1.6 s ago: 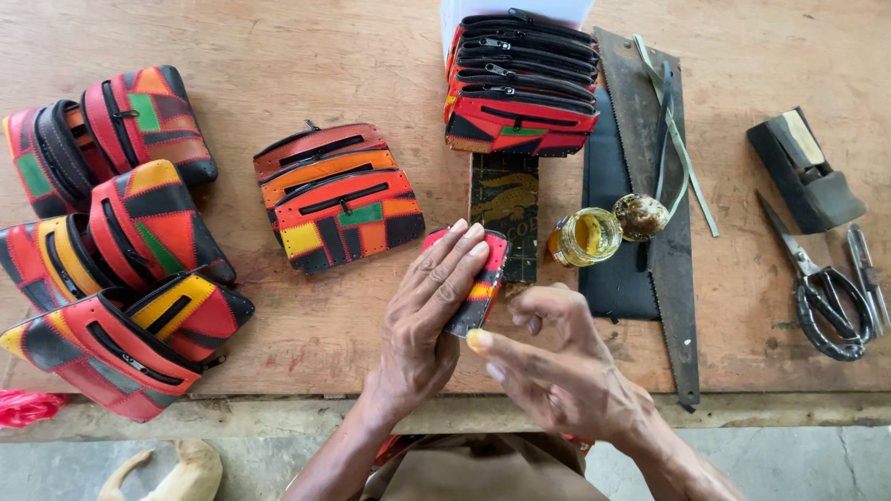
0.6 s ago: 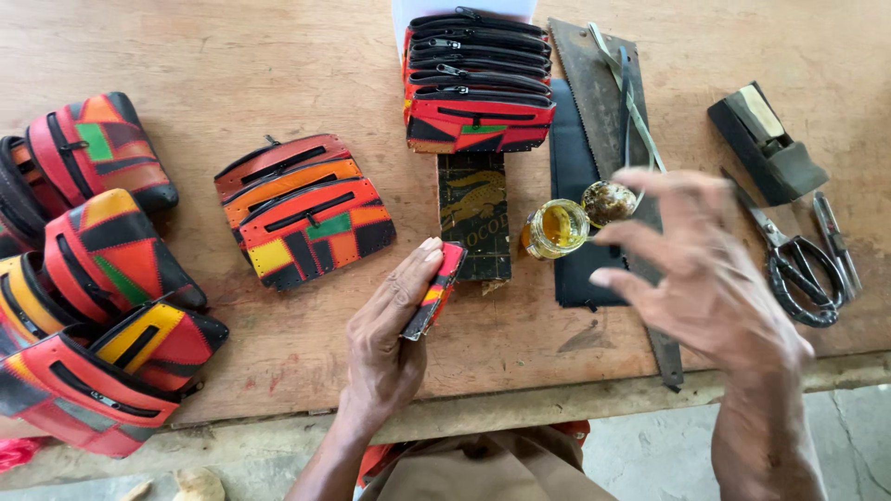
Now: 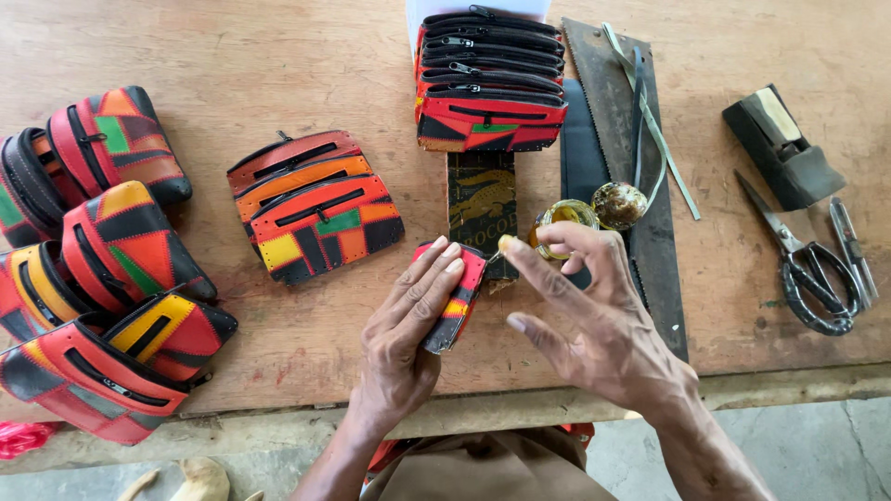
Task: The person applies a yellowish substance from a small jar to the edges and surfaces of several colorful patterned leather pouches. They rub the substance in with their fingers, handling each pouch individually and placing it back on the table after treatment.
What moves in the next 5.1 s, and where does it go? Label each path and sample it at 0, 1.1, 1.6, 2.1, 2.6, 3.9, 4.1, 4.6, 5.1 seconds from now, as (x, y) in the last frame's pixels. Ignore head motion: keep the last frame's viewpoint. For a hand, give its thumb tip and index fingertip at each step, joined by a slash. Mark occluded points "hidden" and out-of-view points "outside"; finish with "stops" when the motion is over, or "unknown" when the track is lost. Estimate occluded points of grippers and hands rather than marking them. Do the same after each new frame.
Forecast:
colorful patchwork leather pouch: (451, 295) (421, 286) (397, 277) (392, 276) (389, 274) (377, 274) (379, 275) (386, 314) (384, 332)
left hand: (425, 326)/(459, 262) (419, 310)/(447, 256) (427, 309)/(450, 261) (422, 307)/(449, 261) (423, 304)/(449, 254) (406, 301)/(426, 238) (400, 305)/(427, 243) (387, 285)/(382, 243) (430, 321)/(427, 283)
right hand: (512, 329)/(508, 253) (497, 327)/(479, 278) (522, 301)/(493, 269) (525, 284)/(499, 255) (519, 299)/(478, 281) (515, 351)/(462, 327) (517, 317)/(509, 277) (563, 284)/(569, 240) (601, 302)/(638, 244)

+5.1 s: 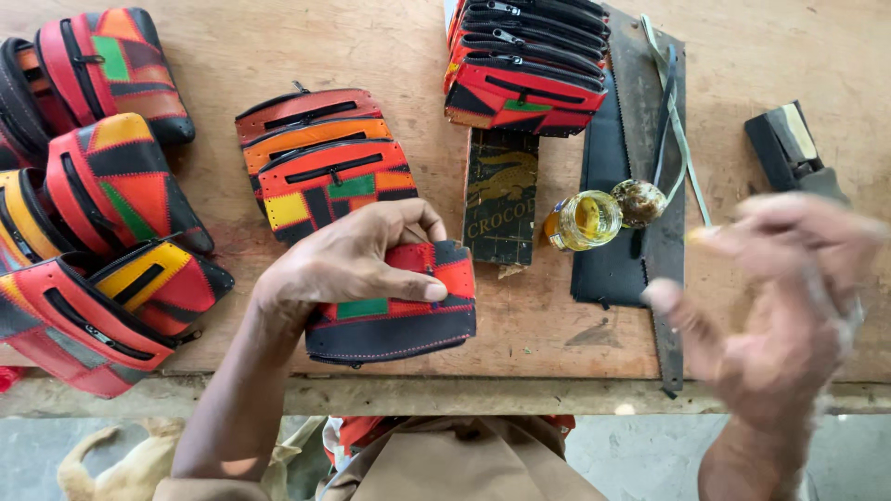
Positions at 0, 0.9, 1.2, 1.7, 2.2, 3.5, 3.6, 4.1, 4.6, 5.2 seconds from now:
colorful patchwork leather pouch: (393, 302) (403, 319) (399, 313) (395, 304) (394, 293) (436, 347) (459, 353) (463, 292) (472, 288) (476, 298)
left hand: (444, 295)/(441, 256) (466, 321)/(462, 277) (461, 312)/(458, 271) (455, 299)/(450, 260) (446, 277)/(426, 240) (452, 328)/(490, 323) (449, 325)/(470, 313) (447, 292)/(468, 247) (470, 290)/(478, 223) (469, 301)/(486, 245)
right hand: (627, 294)/(674, 239) (523, 344)/(509, 273) (522, 346)/(496, 330) (516, 330)/(492, 307) (556, 338)/(623, 252) (500, 317)/(546, 206) (521, 314)/(579, 195) (578, 269)/(587, 220) (649, 267)/(678, 216) (538, 362)/(565, 220)

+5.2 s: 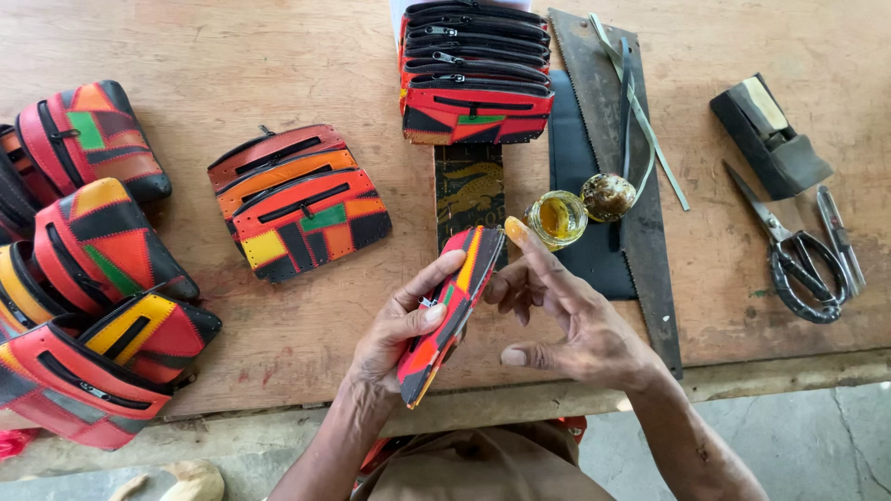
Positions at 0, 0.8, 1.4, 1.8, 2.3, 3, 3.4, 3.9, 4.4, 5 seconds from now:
colorful patchwork leather pouch: (451, 312) (443, 288) (435, 269) (413, 255) (411, 253) (420, 261) (422, 265) (443, 292) (432, 302) (445, 308)
left hand: (442, 316)/(457, 260) (434, 314)/(442, 236) (435, 290)/(425, 221) (419, 271)/(397, 212) (415, 264)/(390, 209) (425, 276)/(411, 216) (428, 279)/(413, 219) (440, 316)/(439, 239) (420, 317)/(427, 257) (429, 327)/(446, 263)
right hand: (509, 368)/(518, 227) (477, 386)/(465, 293) (470, 368)/(448, 321) (474, 347)/(439, 310) (454, 387)/(437, 312) (466, 383)/(444, 334) (484, 352)/(457, 326) (506, 303)/(476, 269) (581, 276)/(577, 221) (603, 267)/(620, 221)

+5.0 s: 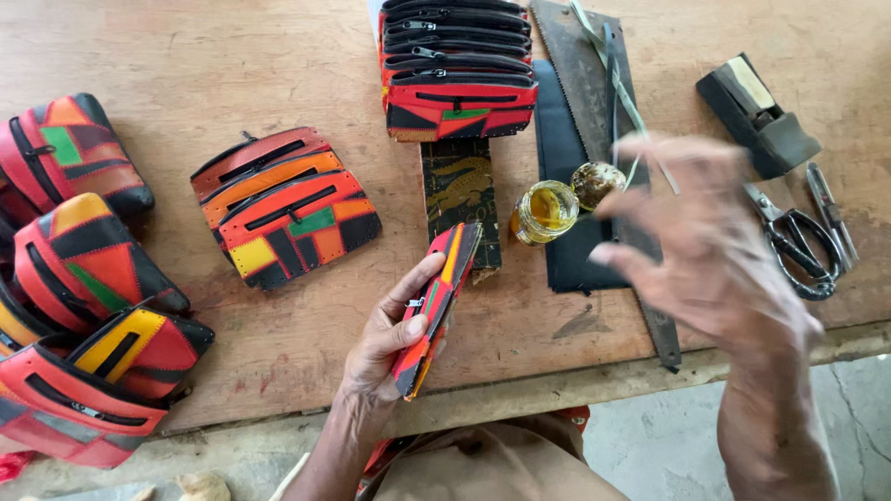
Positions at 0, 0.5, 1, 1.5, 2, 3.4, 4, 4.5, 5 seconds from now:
colorful patchwork leather pouch: (437, 308) (440, 317) (436, 299) (431, 282) (424, 273) (426, 314) (415, 300) (409, 293) (403, 279)
left hand: (422, 328)/(436, 262) (423, 339)/(439, 269) (425, 321)/(431, 252) (426, 303)/(421, 237) (421, 293)/(415, 230) (432, 350)/(428, 264) (425, 328)/(414, 246) (425, 322)/(409, 242) (420, 306)/(398, 230)
right hand: (593, 257)/(608, 211) (502, 363)/(503, 229) (484, 383)/(451, 311) (476, 356)/(444, 296) (485, 376)/(431, 358) (516, 325)/(489, 280) (510, 364)/(460, 335) (505, 348)/(469, 291) (516, 355)/(459, 334)

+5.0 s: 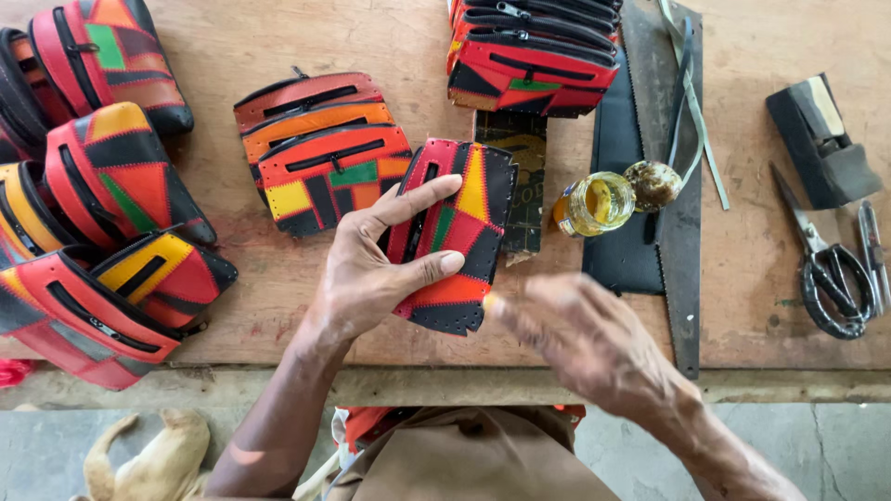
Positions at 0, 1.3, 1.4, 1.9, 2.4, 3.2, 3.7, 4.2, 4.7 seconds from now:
colorful patchwork leather pouch: (452, 235) (395, 260) (402, 255) (436, 301) (444, 317) (429, 288) (421, 264) (424, 252) (421, 239)
left hand: (466, 267)/(456, 184) (401, 277)/(386, 247) (408, 294)/(396, 257) (425, 359)/(430, 312) (433, 379)/(440, 328) (427, 349)/(425, 301) (423, 325)/(418, 278) (433, 305)/(423, 262) (431, 296)/(418, 254)
right hand: (547, 335)/(500, 303) (602, 255)/(610, 207) (622, 260)/(635, 209) (555, 359)/(578, 240) (525, 353)/(533, 228) (514, 372)/(495, 302) (521, 363)/(482, 325) (519, 334)/(498, 309) (514, 348)/(487, 314)

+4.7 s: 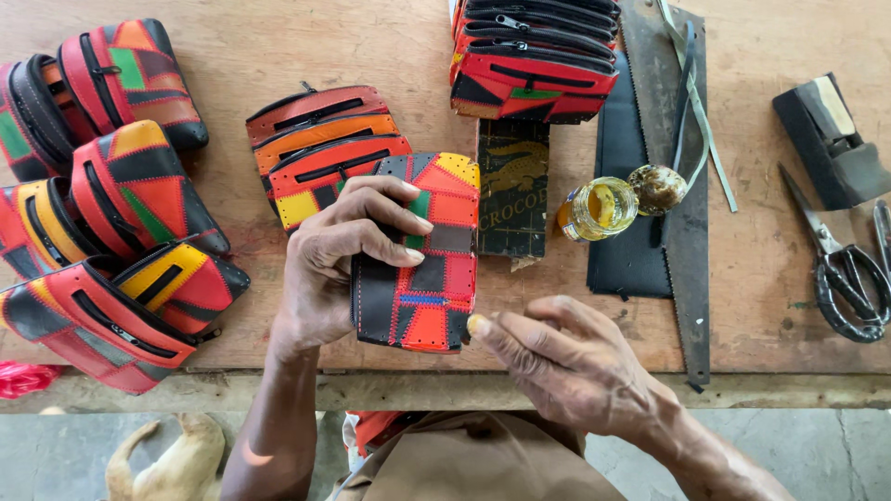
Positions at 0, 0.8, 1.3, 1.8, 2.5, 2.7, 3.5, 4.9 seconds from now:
colorful patchwork leather pouch: (416, 252) (400, 230) (428, 234) (453, 240) (449, 233) stops
left hand: (427, 306)/(413, 266) (367, 254)/(389, 236) (428, 265)/(433, 232) (454, 258)/(463, 228) (454, 249)/(457, 219) (455, 246)/(457, 218) (454, 240)/(453, 221) (459, 257)/(456, 230)
right hand: (513, 356)/(483, 323) (592, 265)/(600, 217) (633, 284)/(634, 226) (549, 368)/(577, 228) (505, 331)/(527, 251) (514, 322)/(496, 276) (539, 302)/(514, 261) (555, 287)/(548, 249)

